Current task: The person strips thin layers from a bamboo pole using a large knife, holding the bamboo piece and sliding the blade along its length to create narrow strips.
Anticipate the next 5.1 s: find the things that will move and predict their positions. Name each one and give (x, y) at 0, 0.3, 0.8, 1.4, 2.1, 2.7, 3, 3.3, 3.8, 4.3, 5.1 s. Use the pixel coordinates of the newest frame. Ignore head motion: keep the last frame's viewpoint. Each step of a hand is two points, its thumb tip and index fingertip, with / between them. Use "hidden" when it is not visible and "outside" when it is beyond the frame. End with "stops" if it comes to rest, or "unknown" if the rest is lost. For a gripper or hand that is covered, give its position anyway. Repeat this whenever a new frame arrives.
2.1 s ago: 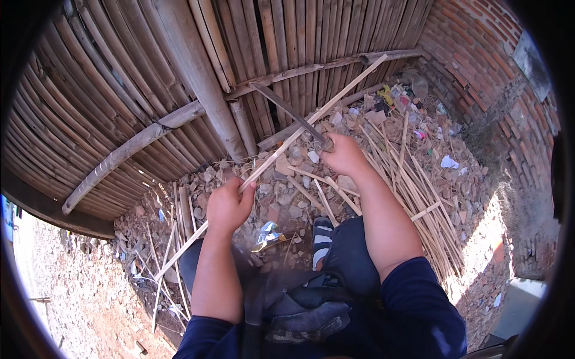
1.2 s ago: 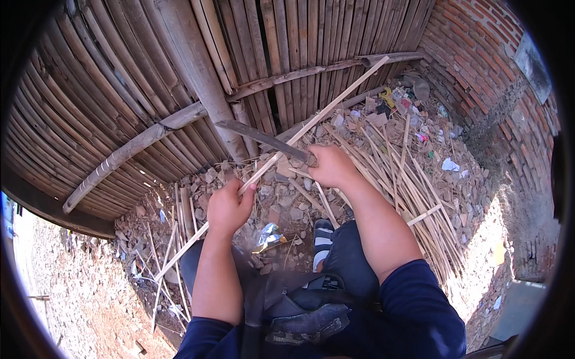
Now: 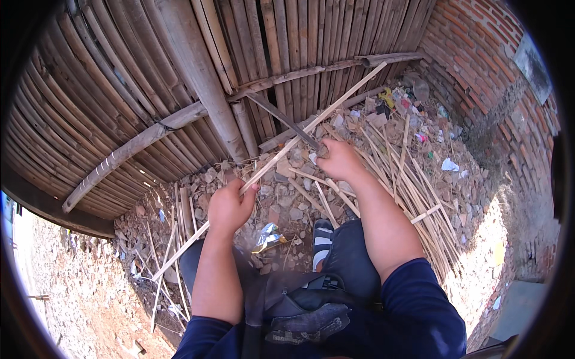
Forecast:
large dark machete knife: (288, 122) (272, 140) (285, 124) (282, 130) (281, 132) (286, 133) (278, 140) (290, 122) (287, 125) (281, 129) (271, 142)

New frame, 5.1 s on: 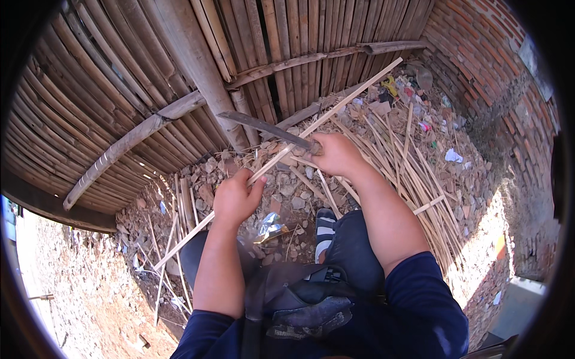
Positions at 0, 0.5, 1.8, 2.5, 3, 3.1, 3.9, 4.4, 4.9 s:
large dark machete knife: (272, 130) (285, 114) (280, 112) (270, 124) (284, 108) (271, 123) (281, 114) (275, 123) (276, 123)
right hand: (313, 159)/(312, 144) (320, 149)/(324, 135) (318, 149)/(320, 135) (314, 154)/(315, 140) (317, 146)/(322, 132) (312, 156)/(313, 142) (316, 149)/(319, 135) (311, 155)/(315, 140) (312, 155)/(317, 141)

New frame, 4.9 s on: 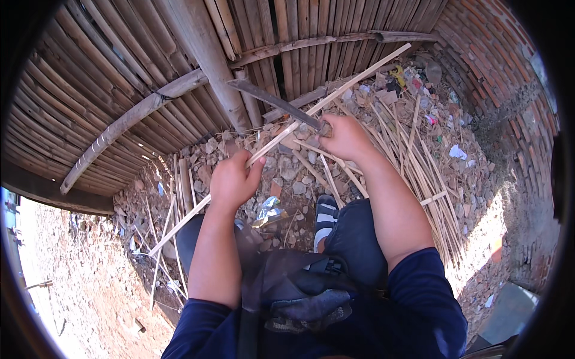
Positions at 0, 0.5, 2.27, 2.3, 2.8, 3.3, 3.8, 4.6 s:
large dark machete knife: (280, 104) (282, 101) (284, 100) (288, 97) (271, 115) (268, 121) stops

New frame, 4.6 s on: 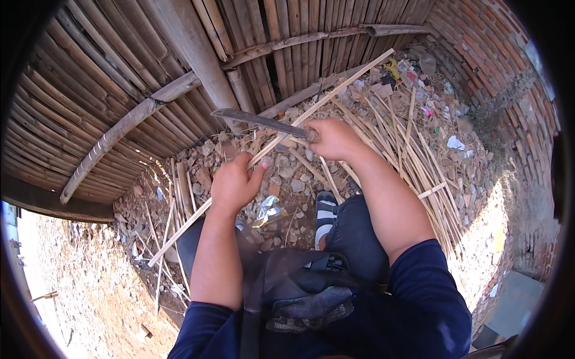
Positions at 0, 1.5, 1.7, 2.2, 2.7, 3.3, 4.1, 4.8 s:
long pale bamboo strip: (276, 141) (277, 134) (275, 132) (274, 129) (272, 126) (275, 124) (277, 125) (276, 129)
large dark machete knife: (266, 122) (280, 99) (279, 97) (284, 88) (288, 86) (288, 87) (281, 94) (278, 101)
left hand: (264, 165)/(249, 165) (257, 157)/(245, 163) (254, 158)/(242, 164) (253, 156)/(241, 163) (251, 155)/(239, 161) (253, 155)/(241, 161) stops
right hand: (309, 146)/(309, 130) (318, 133)/(324, 122) (316, 135)/(321, 122) (318, 133)/(321, 121) (318, 132)/(321, 117) (320, 128)/(323, 114) (317, 132)/(320, 118) (314, 135)/(318, 121)

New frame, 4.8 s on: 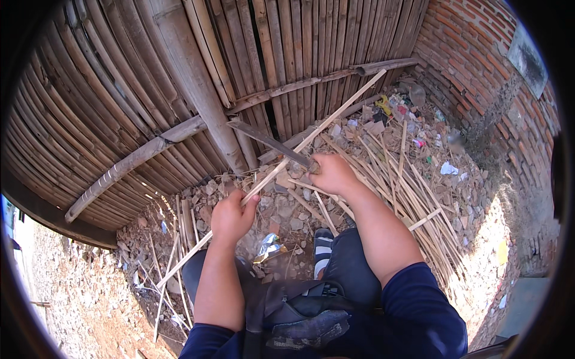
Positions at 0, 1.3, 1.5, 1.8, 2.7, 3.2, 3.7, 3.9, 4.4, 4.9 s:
large dark machete knife: (276, 145) (275, 155) (274, 158) (274, 158) (268, 149) (267, 150) (265, 154) (290, 128) (271, 149) (269, 153)
right hand: (309, 176)/(312, 163) (310, 181)/(311, 163) (308, 182)/(309, 166) (309, 182)/(309, 165) (310, 174)/(311, 160) (310, 175)/(311, 162) (308, 181)/(309, 167) (317, 168)/(320, 157) (308, 175)/(310, 163) (307, 179)/(308, 166)

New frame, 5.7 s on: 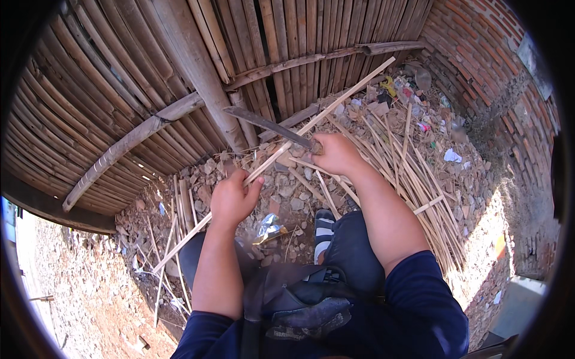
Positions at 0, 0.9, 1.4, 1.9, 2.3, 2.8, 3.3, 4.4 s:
large dark machete knife: (275, 127) (275, 129) (281, 118) (280, 117) (276, 123) (266, 131) (262, 135) (276, 118)

